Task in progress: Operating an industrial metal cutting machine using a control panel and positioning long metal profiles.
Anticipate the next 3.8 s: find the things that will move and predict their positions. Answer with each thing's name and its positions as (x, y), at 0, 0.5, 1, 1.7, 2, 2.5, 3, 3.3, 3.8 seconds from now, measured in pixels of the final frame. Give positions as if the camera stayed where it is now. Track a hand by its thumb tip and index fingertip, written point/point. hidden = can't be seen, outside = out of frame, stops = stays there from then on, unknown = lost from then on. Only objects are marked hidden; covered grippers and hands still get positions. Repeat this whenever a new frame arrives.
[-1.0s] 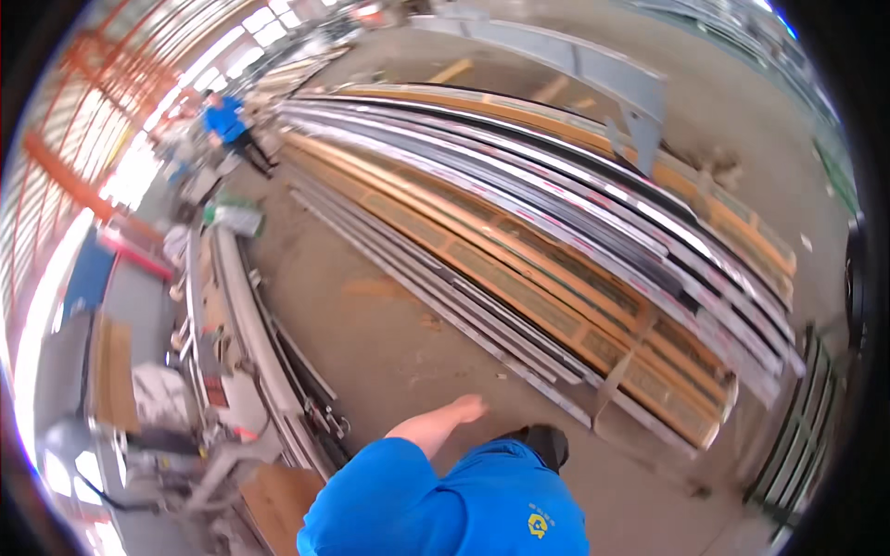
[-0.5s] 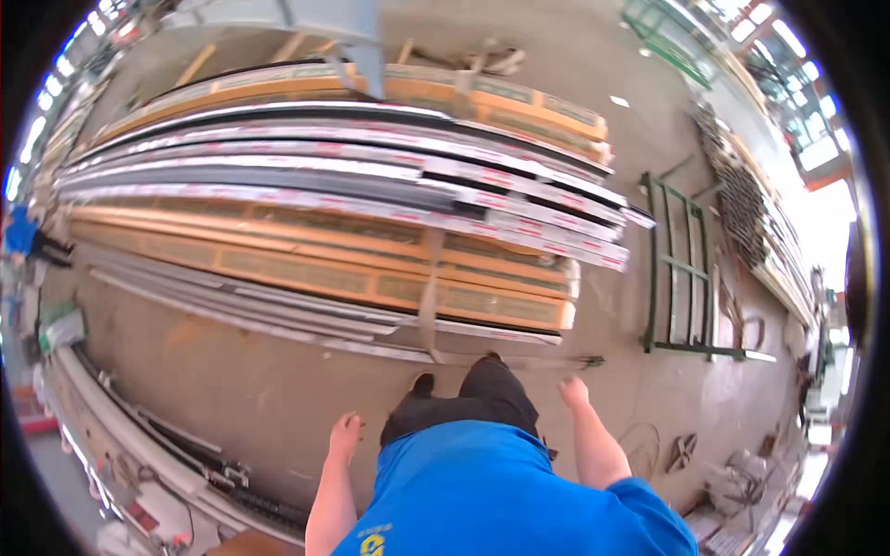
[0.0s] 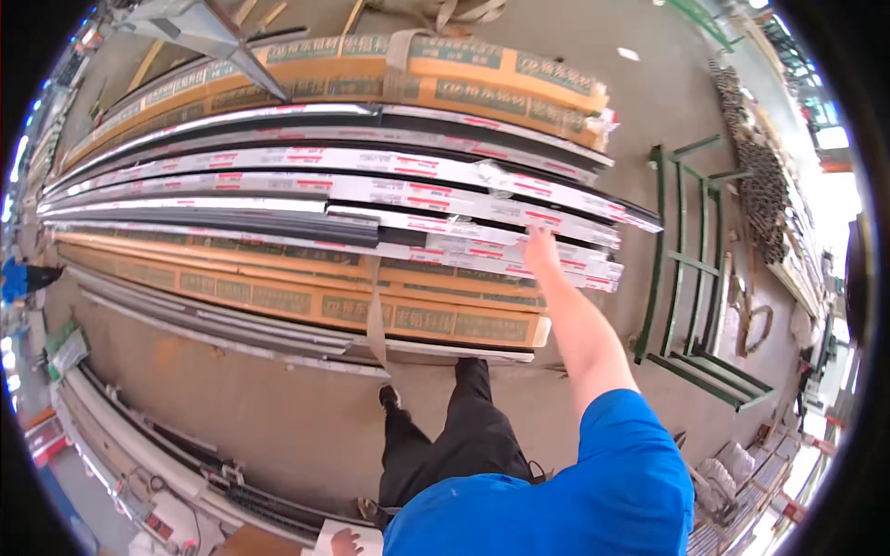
long black metal profile with white and red protective film: (355, 160) (355, 160) (334, 152) (326, 142) (243, 156) (147, 499) (227, 535) (257, 528) (312, 532)
left hand: (346, 531)/(349, 528) (397, 540)/(397, 539) (407, 533)/(407, 532) (414, 533)/(415, 531) (413, 488)/(415, 483) (595, 460)/(612, 403) (529, 526)/(562, 504) (534, 534)/(563, 510) (499, 548)/(516, 532)
right hand: (524, 246)/(534, 227) (529, 159)/(524, 156) (532, 208)/(533, 171) (552, 183)/(545, 166) (593, 192)/(587, 168) (625, 485)/(671, 412) (453, 525)/(467, 488) (397, 514)/(408, 480) (383, 548)/(398, 537)

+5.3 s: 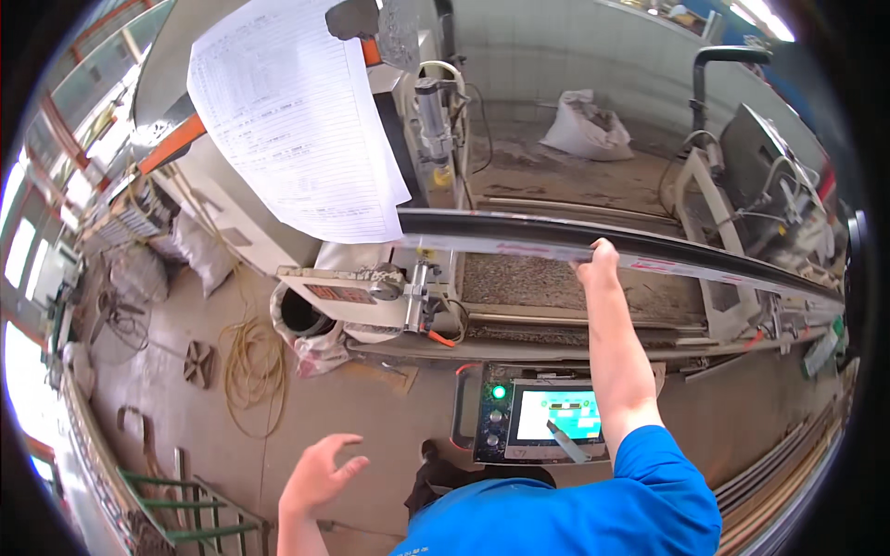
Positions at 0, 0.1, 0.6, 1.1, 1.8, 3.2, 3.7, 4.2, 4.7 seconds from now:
long black metal profile with white and red protective film: (619, 249) (609, 235) (588, 240) (587, 237) (583, 236) (584, 248) (569, 234) (568, 233) (651, 239)
left hand: (366, 465)/(357, 443) (389, 473)/(379, 454) (475, 392)/(466, 372) (524, 235)/(529, 213) (526, 242)/(526, 216) (535, 253)/(529, 218) (525, 234)/(523, 212) (529, 237)/(532, 216) (534, 232)/(540, 212)
right hand: (593, 242)/(590, 239) (584, 228)/(582, 225) (559, 230)/(557, 230) (571, 359)/(564, 353) (500, 437)/(507, 432) (598, 263)/(597, 243) (600, 244)/(591, 222) (605, 251)/(598, 216) (540, 372)/(544, 371)

